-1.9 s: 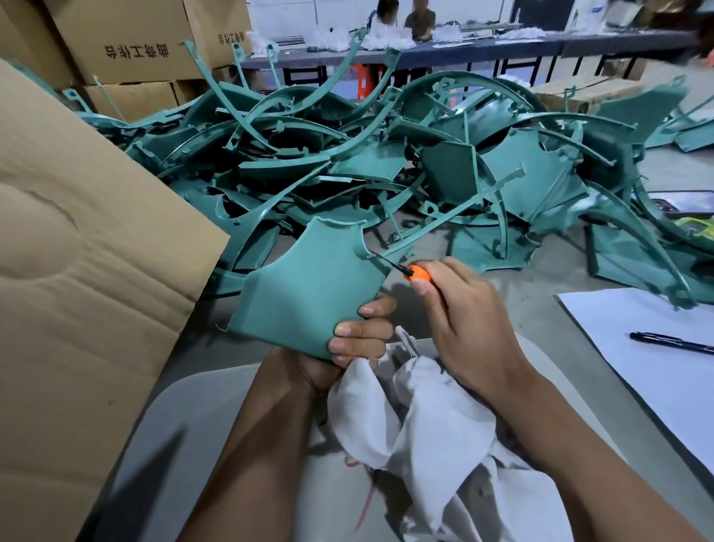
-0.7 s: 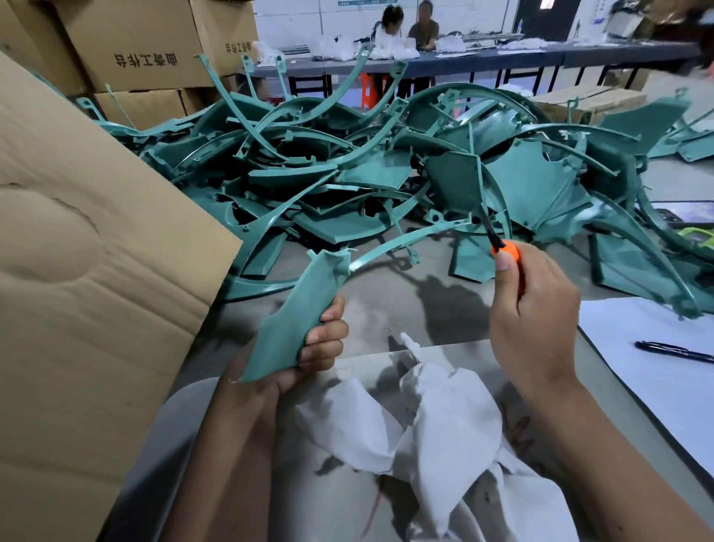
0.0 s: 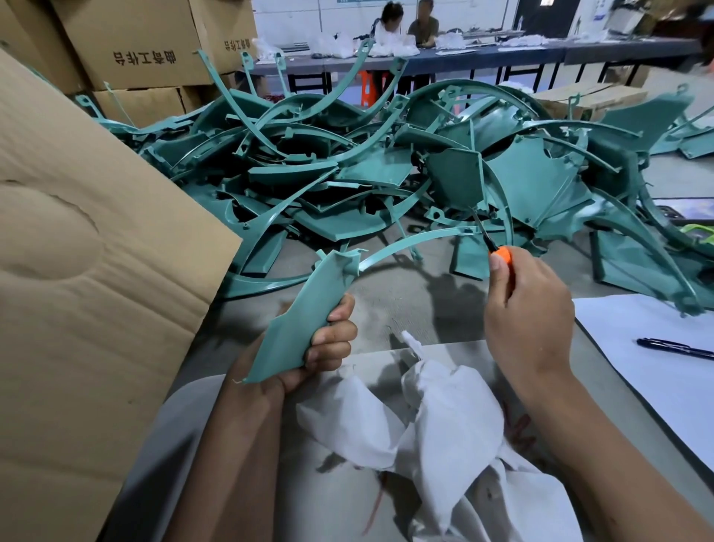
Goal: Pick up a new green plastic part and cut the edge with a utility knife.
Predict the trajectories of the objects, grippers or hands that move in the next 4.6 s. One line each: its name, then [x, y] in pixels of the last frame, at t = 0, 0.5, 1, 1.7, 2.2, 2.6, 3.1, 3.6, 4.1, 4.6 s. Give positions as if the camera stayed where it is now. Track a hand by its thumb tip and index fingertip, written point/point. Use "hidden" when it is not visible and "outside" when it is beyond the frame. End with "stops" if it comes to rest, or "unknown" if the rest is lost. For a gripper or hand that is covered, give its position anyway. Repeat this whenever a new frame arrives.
green plastic part with long curved arm: hidden [328, 283] [388, 241] [493, 251] [507, 221] [444, 180] [466, 212] [459, 198] [419, 195] [455, 216]
orange and black utility knife: [503, 257] [488, 260] [500, 289] [546, 295] [561, 280] [483, 265] [453, 285] [555, 260] [464, 274] [468, 277]
right hand: [503, 254]/[498, 275] [492, 253]/[482, 284] [541, 241]/[469, 256] [523, 247]/[518, 256] [627, 225]/[553, 239] [490, 254]/[471, 287] [439, 282]/[442, 297] [545, 248]/[537, 280] [455, 271]/[455, 291] [454, 273]/[463, 292]

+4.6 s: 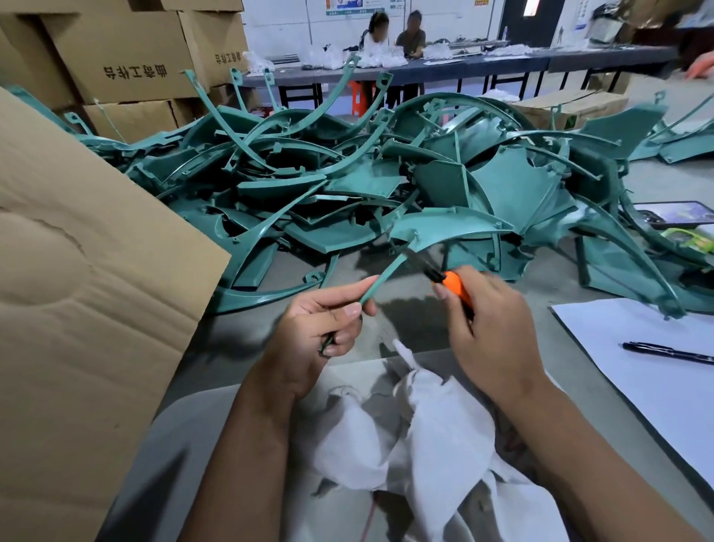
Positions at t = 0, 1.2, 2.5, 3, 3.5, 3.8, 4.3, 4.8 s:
green plastic part with long curved arm: [441, 228] [436, 229] [367, 247] [370, 248] [378, 250] [368, 262] [340, 266] [357, 269]
orange and black utility knife: [455, 287] [537, 279] [489, 293] [446, 324] [449, 327] [478, 307] [525, 279] [496, 286]
left hand: [357, 314]/[381, 283] [299, 318]/[336, 287] [369, 285]/[361, 263] [370, 277]/[367, 261] [375, 287]/[375, 275] [367, 295]/[369, 282] [330, 299]/[329, 284] [345, 303]/[346, 294]
right hand: [442, 284]/[451, 303] [540, 236]/[510, 263] [441, 285]/[470, 263] [429, 324]/[455, 343] [433, 327]/[457, 343] [461, 309]/[480, 327] [492, 275]/[520, 304] [453, 273]/[450, 281]

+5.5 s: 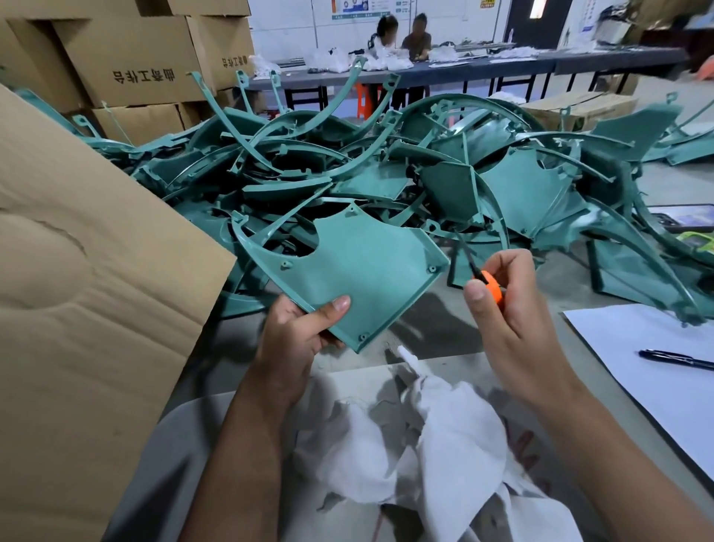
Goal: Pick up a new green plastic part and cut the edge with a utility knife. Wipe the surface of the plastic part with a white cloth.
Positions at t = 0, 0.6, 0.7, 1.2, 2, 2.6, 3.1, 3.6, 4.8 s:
green plastic part with long curved arm: [355, 268] [364, 264] [360, 262] [367, 267] [363, 273] [366, 272] [344, 259] [336, 253] [373, 267]
orange and black utility knife: [490, 288] [465, 306] [455, 318] [489, 295] [480, 314] [488, 324] [505, 299] [576, 381] [576, 381]
white cloth: [442, 460] [442, 460] [442, 460] [442, 460] [442, 460] [442, 460] [442, 460] [422, 454] [450, 312]
left hand: [348, 300]/[343, 279] [361, 289]/[358, 267] [358, 286]/[357, 269] [361, 305]/[356, 292] [367, 305]/[359, 289] [367, 305]/[358, 291] [344, 293]/[336, 282] [340, 287]/[336, 292] [369, 281]/[366, 264]
right hand: [467, 275]/[477, 286] [436, 295]/[462, 310] [423, 308]/[447, 321] [473, 280]/[475, 304] [478, 282]/[466, 277] [481, 284]/[477, 286] [484, 291]/[490, 277] [446, 510]/[364, 414] [430, 314]/[433, 293]

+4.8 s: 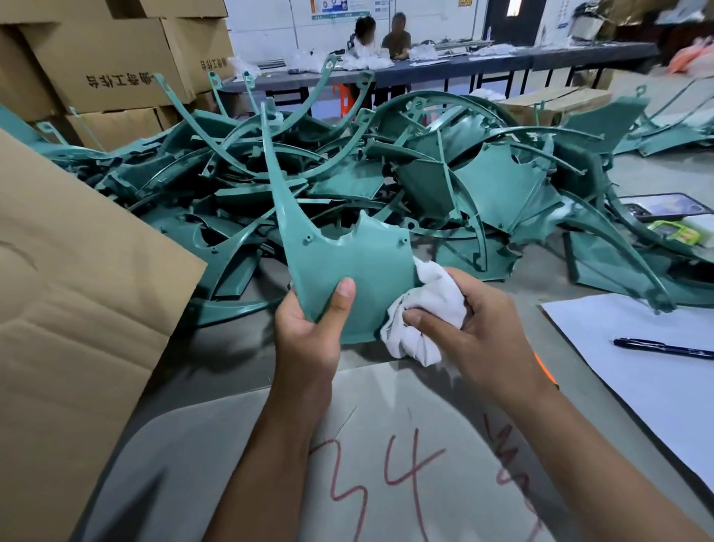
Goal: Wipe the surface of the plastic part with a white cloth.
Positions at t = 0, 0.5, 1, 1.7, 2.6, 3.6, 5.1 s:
green plastic part with long curved arm: [348, 268] [364, 264] [342, 266] [366, 292] [406, 295] [348, 313] [331, 322]
white cloth: [426, 311] [458, 309] [443, 293] [442, 302] [474, 297] [458, 278] [457, 285]
left hand: [344, 283]/[342, 266] [357, 273]/[351, 252] [329, 275]/[322, 259] [368, 295]/[361, 278] [370, 298]/[379, 302] [288, 292]/[307, 321] [272, 281]/[275, 318]
right hand: [407, 313]/[409, 292] [462, 267]/[460, 310] [417, 289]/[426, 301] [415, 297]/[418, 303] [465, 266]/[476, 318] [466, 260]/[450, 270] [445, 291]/[443, 284]

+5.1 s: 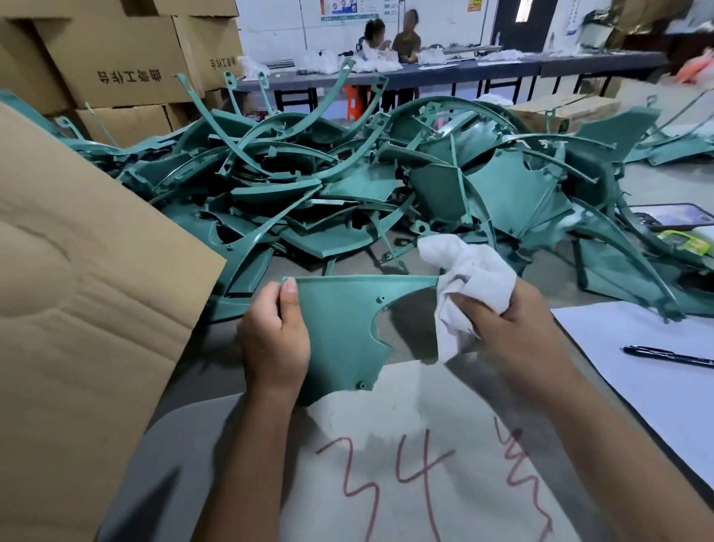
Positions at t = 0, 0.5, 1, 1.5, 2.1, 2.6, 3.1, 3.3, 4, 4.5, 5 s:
green plastic part with long curved arm: [344, 322] [341, 318] [391, 329] [406, 308] [382, 270] [421, 286] [416, 287] [398, 284] [341, 287] [354, 257] [397, 262]
white cloth: [469, 288] [504, 262] [537, 262] [473, 277] [411, 373] [490, 286] [460, 317] [434, 338] [400, 317] [408, 336] [430, 338]
left hand: [287, 280]/[288, 316] [261, 279]/[275, 316] [383, 345]/[367, 323] [372, 314]/[396, 302] [356, 309]/[361, 292] [377, 290]/[386, 286] [364, 306]/[386, 293] [373, 301]/[373, 295] [366, 289]/[368, 278] [344, 274]/[358, 253] [379, 280]/[396, 260]
right hand: [457, 294]/[455, 287] [520, 249]/[497, 249] [536, 249]/[529, 247] [465, 269]/[452, 301] [397, 367]/[382, 363] [517, 253]/[456, 250] [443, 283]/[420, 307] [408, 304]/[420, 347] [393, 369]/[391, 361] [380, 331]/[377, 321] [409, 323]/[403, 318]

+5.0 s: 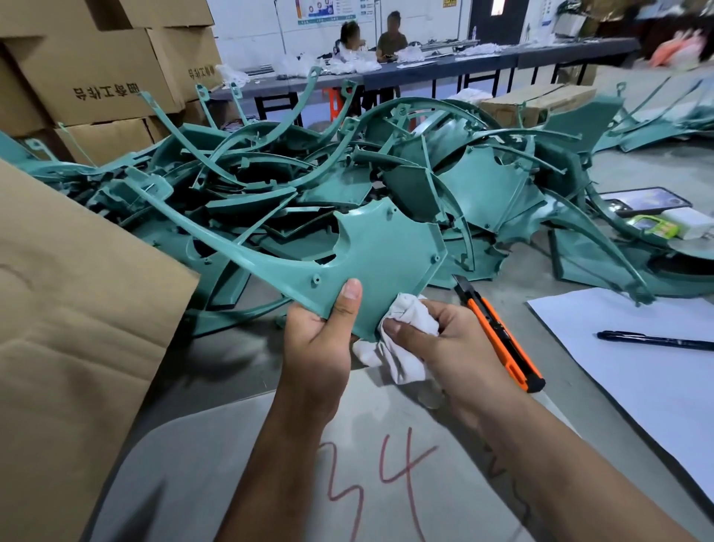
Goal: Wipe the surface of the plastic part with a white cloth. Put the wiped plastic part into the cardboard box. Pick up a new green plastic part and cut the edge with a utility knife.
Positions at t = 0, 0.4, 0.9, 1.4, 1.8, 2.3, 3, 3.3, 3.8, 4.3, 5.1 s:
green plastic part with long curved arm: [368, 265] [353, 282] [342, 275] [364, 296] [334, 314] [335, 291] [354, 113] hidden hidden hidden hidden
white cloth: [402, 338] [403, 351] [403, 328] [456, 311] [443, 302] [447, 328] [402, 460] stops
left hand: [351, 284]/[366, 263] [337, 297]/[346, 273] [327, 291]/[337, 272] [350, 304]/[364, 287] [316, 304]/[326, 291] [310, 281]/[313, 272] [280, 35]/[281, 79] unknown
right hand: [386, 323]/[381, 319] [385, 347]/[397, 347] [388, 317]/[384, 317] [438, 291]/[433, 296] [424, 298]/[425, 299] [425, 299]/[434, 289] [398, 176]/[384, 165] outside outside [74, 208]/[42, 223] [402, 196]/[410, 168]

